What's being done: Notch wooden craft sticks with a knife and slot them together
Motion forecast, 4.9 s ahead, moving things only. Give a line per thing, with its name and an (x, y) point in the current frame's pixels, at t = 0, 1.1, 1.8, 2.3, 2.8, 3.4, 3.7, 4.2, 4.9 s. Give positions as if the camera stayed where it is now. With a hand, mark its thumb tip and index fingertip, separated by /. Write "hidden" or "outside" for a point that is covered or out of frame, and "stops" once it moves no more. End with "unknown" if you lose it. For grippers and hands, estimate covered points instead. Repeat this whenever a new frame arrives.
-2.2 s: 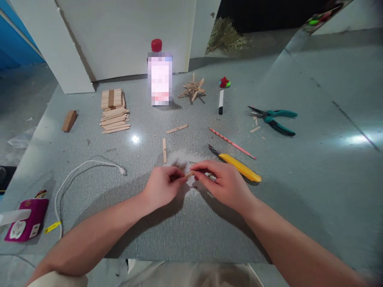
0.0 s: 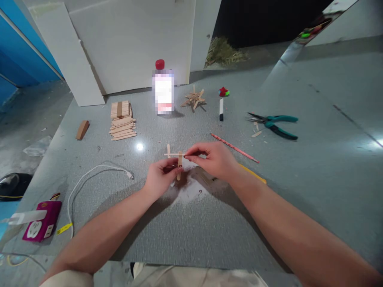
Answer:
notched wooden craft stick: (180, 166) (188, 171) (182, 165) stops
notched wooden craft stick: (176, 155) (183, 163) (185, 164) (187, 165) (188, 166) (186, 167) (186, 167) stops
left hand: (183, 170)/(181, 162) (182, 165)/(178, 161) (181, 169)/(178, 165) (183, 172)/(181, 167) (184, 172)/(183, 167) (184, 172)/(182, 168) (185, 171)/(183, 169) (184, 172)/(182, 166) (180, 174)/(182, 173)
right hand: (186, 157)/(185, 159) (187, 165)/(184, 167) (195, 169)/(188, 171) (194, 169)/(189, 171) (194, 171)/(189, 173) (193, 170)/(188, 172) (194, 170)/(189, 173) (194, 168)/(188, 171) (189, 173)/(186, 171)

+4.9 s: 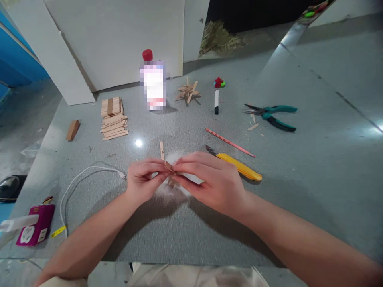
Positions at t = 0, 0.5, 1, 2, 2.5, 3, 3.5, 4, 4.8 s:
notched wooden craft stick: (171, 169) (172, 169) (173, 169) (175, 170) (132, 172) (143, 178) (148, 179) (150, 182) (153, 186)
notched wooden craft stick: (168, 171) (169, 172) (169, 171) (170, 172) (140, 167) (144, 169) (146, 170) (144, 173) (151, 178)
notched wooden craft stick: (162, 151) (162, 151) (162, 151) (162, 151) (162, 151) (160, 155) (131, 206) (132, 205) (137, 198)
left hand: (170, 175)/(171, 174) (171, 175)/(173, 175) (169, 175)/(172, 173) (170, 173)/(172, 173) (133, 176)/(129, 176) (139, 182)/(136, 181) (147, 179)/(144, 180) (149, 180)/(147, 178) (155, 190)/(153, 184)
right hand: (177, 175)/(173, 173) (175, 175)/(175, 173) (178, 171)/(174, 170) (177, 175)/(175, 168) (167, 164)/(167, 160) (169, 157)/(169, 157) (171, 191)/(167, 195) (164, 192)/(159, 195) (163, 187)/(160, 190)

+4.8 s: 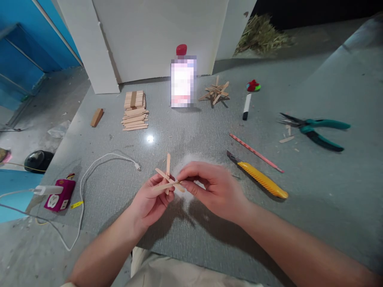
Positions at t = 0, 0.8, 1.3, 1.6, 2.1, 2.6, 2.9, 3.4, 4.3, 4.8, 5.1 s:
notched wooden craft stick: (170, 179) (174, 184) (176, 188) (177, 186) (180, 193) (181, 196) (181, 187) (177, 192) (183, 195) (185, 197) (181, 200)
notched wooden craft stick: (168, 171) (173, 177) (175, 180) (175, 179) (178, 182) (181, 186) (180, 178) (179, 184) (183, 183) (187, 186) (194, 195)
notched wooden craft stick: (169, 185) (168, 183) (166, 186) (167, 183) (166, 188) (167, 189) (167, 180) (165, 196) (164, 193) (168, 197) (169, 203)
left hand: (172, 183)/(169, 178) (172, 189)/(175, 185) (174, 194)/(175, 191) (175, 193)/(176, 191) (177, 199)/(176, 195) (183, 203)/(179, 196) (175, 191)/(178, 190) (176, 202)/(174, 187) (186, 205)/(181, 182) (185, 202)/(183, 187) (181, 205)/(186, 195)
right hand: (181, 182)/(177, 184) (180, 182)/(178, 184) (182, 185)/(179, 189) (182, 184)/(179, 187) (185, 189)/(179, 192) (187, 191)/(182, 196) (185, 185)/(182, 186) (193, 194)/(183, 197) (185, 190)/(181, 192) (187, 190)/(183, 195) (189, 199)/(183, 198)

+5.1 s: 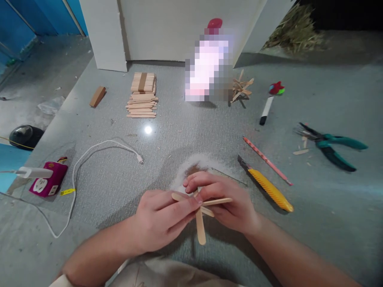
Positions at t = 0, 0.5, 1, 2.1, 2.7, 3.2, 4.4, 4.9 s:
notched wooden craft stick: (193, 205) (196, 209) (197, 208) (199, 208) stops
notched wooden craft stick: (211, 203) (216, 208) (217, 208) (217, 207) (215, 205) (214, 202) (213, 201) (215, 204)
notched wooden craft stick: (200, 220) (206, 227) (209, 229) (211, 228) (211, 227) (209, 226) (208, 225) (211, 227)
left hand: (193, 211)/(202, 201) (199, 217)/(204, 205) (198, 216)/(207, 205) (196, 214)/(209, 205) (200, 215)/(207, 203) (199, 214)/(206, 202) stops
right hand: (202, 204)/(196, 203) (204, 213)/(197, 211) (203, 217)/(199, 213) (204, 215)/(200, 212) (202, 211)/(199, 209) (204, 208)/(198, 206) (202, 202)/(200, 206) (204, 207)/(206, 216)

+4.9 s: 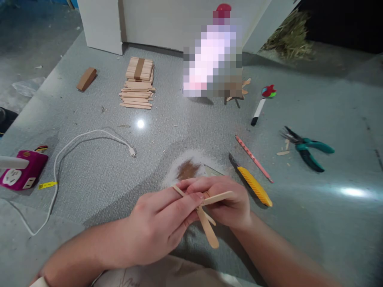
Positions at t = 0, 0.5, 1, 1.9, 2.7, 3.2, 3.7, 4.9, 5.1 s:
notched wooden craft stick: (195, 205) (194, 204) (191, 203) (194, 210) (197, 213) (196, 208) (191, 192) (197, 147) (197, 147)
notched wooden craft stick: (211, 200) (210, 199) (200, 194) (212, 208) (217, 212) (214, 208) (202, 191) (200, 152) (200, 152)
notched wooden craft stick: (206, 224) (204, 223) (191, 212) (205, 232) (210, 237) (208, 230) (206, 211) (181, 172) (180, 174)
left hand: (194, 212)/(204, 196) (194, 210)/(205, 197) (185, 203)/(197, 194) (193, 217)/(205, 206) (192, 219)/(205, 205) (194, 214)/(201, 199) (185, 203)/(176, 174) (171, 182)/(181, 167) (174, 179)/(182, 166)
right hand: (197, 203)/(200, 213) (195, 201)/(197, 210) (196, 196)/(192, 208) (196, 209)/(196, 216) (208, 217)/(199, 214) (205, 212)/(197, 208) (195, 193)/(196, 197) (234, 163)/(228, 159) (242, 175)/(246, 169)

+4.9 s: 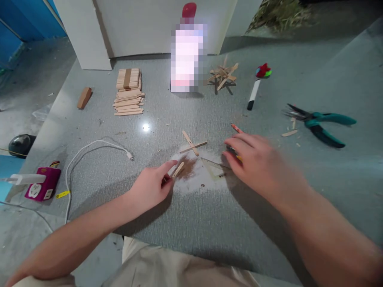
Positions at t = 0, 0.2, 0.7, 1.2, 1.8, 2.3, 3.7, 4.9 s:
notched wooden craft stick: (178, 170) (177, 171) (176, 171) (175, 173) (178, 165) (176, 163) (184, 170) (188, 170)
yellow utility knife: (235, 154) (251, 164) (250, 176) (234, 176) (230, 175) (245, 168) (265, 192) (211, 196)
left hand: (169, 180)/(177, 165) (172, 177)/(179, 164) (174, 182)/(181, 166) (171, 176)/(177, 164) (180, 180)/(176, 167) (165, 174)/(170, 175) (187, 198)/(192, 178) (185, 182)/(182, 187)
right hand: (228, 153)/(222, 150) (241, 165)/(247, 158) (252, 168)/(248, 160) (224, 186)/(220, 177) (210, 175)/(203, 170) (220, 163)/(216, 160) (225, 176)/(226, 173) (203, 189)/(191, 175)

